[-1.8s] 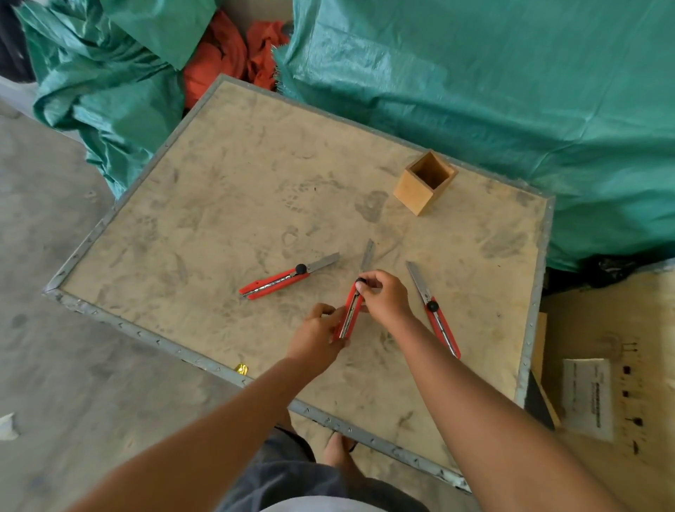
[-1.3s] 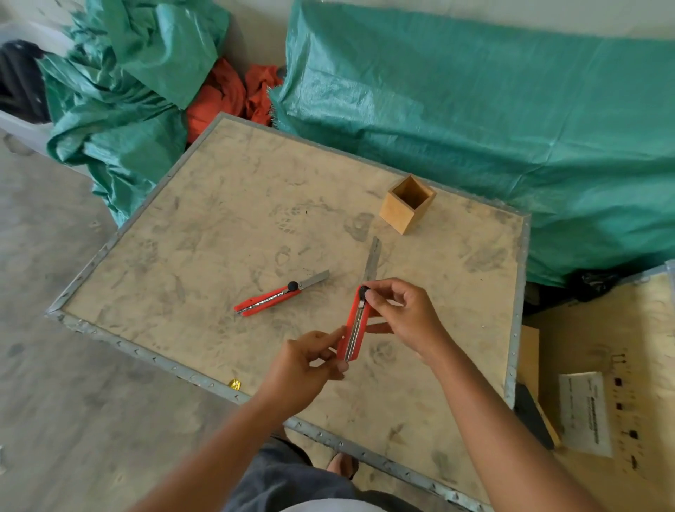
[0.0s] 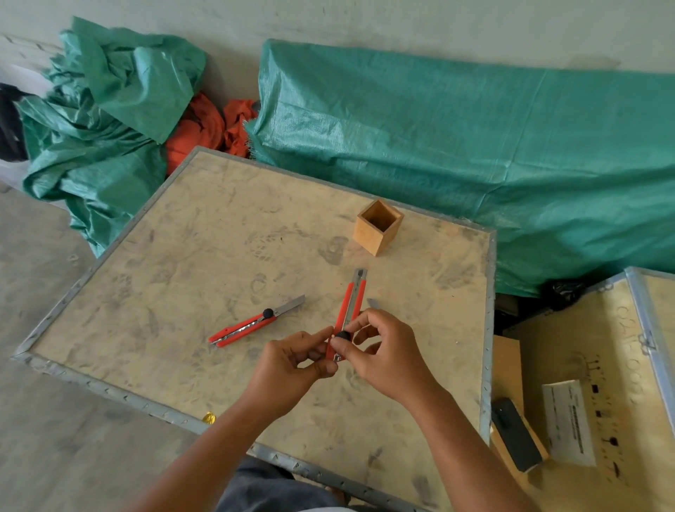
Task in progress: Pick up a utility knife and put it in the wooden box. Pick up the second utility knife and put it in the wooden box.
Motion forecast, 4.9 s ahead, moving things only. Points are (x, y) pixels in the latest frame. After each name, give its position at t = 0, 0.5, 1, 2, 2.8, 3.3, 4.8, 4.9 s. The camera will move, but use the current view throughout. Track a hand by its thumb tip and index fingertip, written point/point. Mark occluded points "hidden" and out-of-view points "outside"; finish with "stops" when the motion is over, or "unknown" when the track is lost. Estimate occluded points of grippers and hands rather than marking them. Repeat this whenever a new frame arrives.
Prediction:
red utility knife: (349, 311) (388, 221) (397, 200) (393, 212) stops
red utility knife: (254, 322) (254, 322) (254, 322) (254, 322) (236, 319) (291, 298) (385, 261) (385, 256)
left hand: (334, 368)/(334, 329) (369, 265)/(375, 233) (383, 234)/(368, 209) (291, 271)/(284, 259) (236, 349)/(240, 331) (286, 347)/(289, 312) (363, 320)/(364, 285) (365, 313)/(366, 279)
right hand: (337, 340)/(348, 334) (392, 230)/(391, 216) (399, 205)/(396, 197) (320, 275)/(321, 263) (266, 312)/(268, 308) (314, 279)/(313, 269) (366, 301)/(376, 294) (371, 286)/(375, 282)

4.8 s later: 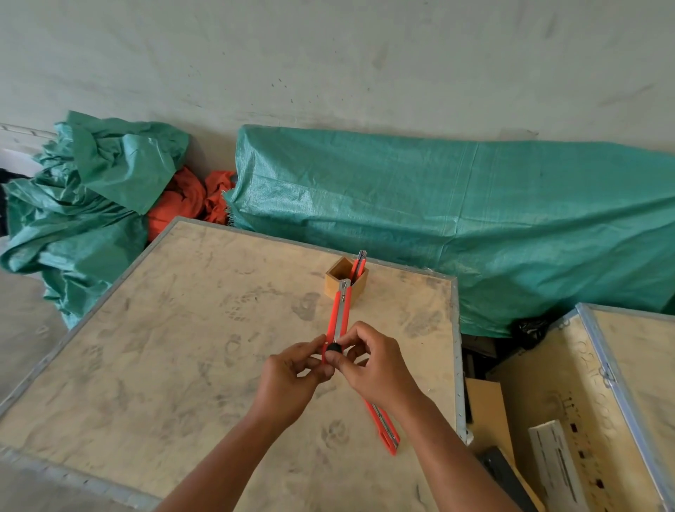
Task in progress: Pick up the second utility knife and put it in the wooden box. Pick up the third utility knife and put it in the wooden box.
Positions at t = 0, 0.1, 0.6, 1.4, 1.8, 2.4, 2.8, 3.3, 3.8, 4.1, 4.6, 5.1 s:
red utility knife: (340, 317) (340, 312) (355, 264) (351, 267) (346, 263) stops
red utility knife: (381, 422) (381, 422) (381, 422) (381, 422) (381, 422) (381, 422) (375, 407) (363, 377) (330, 378) (324, 365) (319, 356) (326, 350)
left hand: (327, 373)/(327, 339) (329, 366)/(328, 333) (338, 300)/(340, 274) (344, 285)/(336, 265) (344, 295)/(334, 271) (377, 417)/(366, 397) (379, 429)/(371, 412) (354, 410)/(357, 382) (314, 405)/(322, 382) (305, 397)/(313, 376) (305, 386)/(312, 365) (312, 381)/(319, 359)
right hand: (328, 354)/(338, 347) (333, 340)/(337, 335) (361, 268)/(357, 255) (361, 273)/(356, 261) (370, 295)/(365, 282) (379, 382)/(367, 374) (373, 398)/(366, 390) (367, 364)/(362, 353) (334, 381)/(327, 369) (324, 396)/(317, 381) (318, 388)/(315, 367) (326, 380)/(324, 367)

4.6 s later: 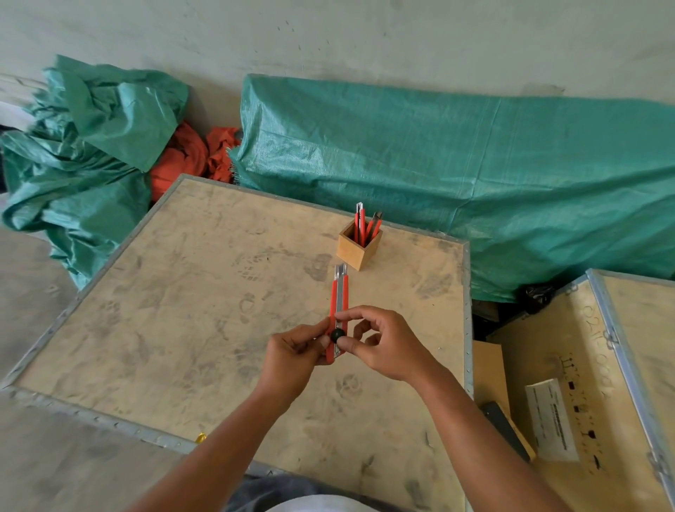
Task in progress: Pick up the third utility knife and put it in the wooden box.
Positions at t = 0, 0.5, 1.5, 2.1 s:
red utility knife: (339, 312) (346, 306) (381, 210) (367, 223)
left hand: (327, 339)/(334, 320) (333, 335)/(340, 314) (360, 233)/(365, 216) (359, 246)/(351, 227)
right hand: (339, 342)/(336, 322) (347, 334)/(345, 322) (384, 216)/(384, 200) (367, 239)/(366, 223)

